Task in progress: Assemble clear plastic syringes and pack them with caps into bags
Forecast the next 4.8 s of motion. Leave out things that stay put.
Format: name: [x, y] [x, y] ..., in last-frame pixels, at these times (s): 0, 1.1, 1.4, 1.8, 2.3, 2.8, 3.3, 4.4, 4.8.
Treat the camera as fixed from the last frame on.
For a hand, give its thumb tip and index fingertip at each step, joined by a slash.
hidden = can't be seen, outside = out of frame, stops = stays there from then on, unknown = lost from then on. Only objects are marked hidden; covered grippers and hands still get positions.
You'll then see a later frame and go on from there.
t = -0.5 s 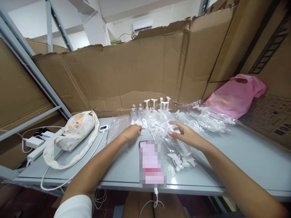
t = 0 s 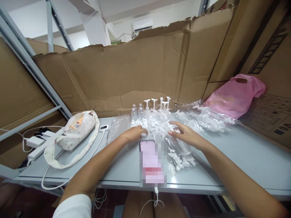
clear plastic bag with syringe and white caps: [178, 150] [176, 155] [175, 154] [175, 153] [176, 153] [174, 147] [170, 132] [157, 160] [155, 156]
left hand: [141, 137]/[147, 136] [148, 124]/[151, 124] [145, 121]/[147, 121] [147, 125]/[151, 123] [150, 127]/[148, 124] [152, 117]/[151, 119] [150, 115]/[146, 109] [132, 129]/[136, 115] [132, 129]/[141, 133]
right hand: [168, 131]/[167, 125] [164, 137]/[161, 130] [164, 138]/[161, 131] [164, 138]/[161, 130] [165, 139]/[160, 129] [167, 134]/[164, 124] [170, 127]/[171, 118] [192, 129]/[194, 113] [202, 131]/[186, 131]

